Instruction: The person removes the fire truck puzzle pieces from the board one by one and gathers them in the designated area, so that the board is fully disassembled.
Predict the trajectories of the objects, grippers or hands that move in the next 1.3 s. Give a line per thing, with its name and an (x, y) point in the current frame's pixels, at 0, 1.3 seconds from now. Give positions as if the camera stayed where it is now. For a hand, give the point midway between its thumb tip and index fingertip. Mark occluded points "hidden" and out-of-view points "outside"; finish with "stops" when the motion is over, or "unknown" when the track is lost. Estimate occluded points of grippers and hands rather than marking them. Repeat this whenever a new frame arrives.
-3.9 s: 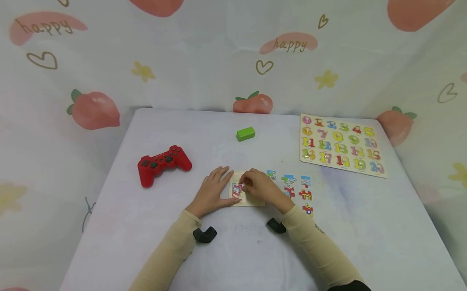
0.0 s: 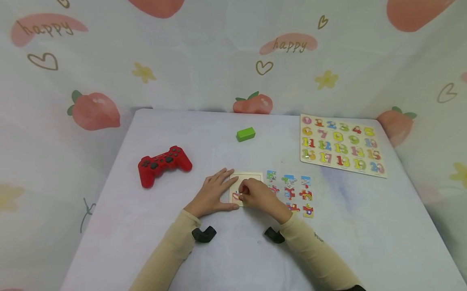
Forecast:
red and cream truck bumper puzzle piece: (237, 196) (251, 191)
right hand: (238, 197) (254, 189)

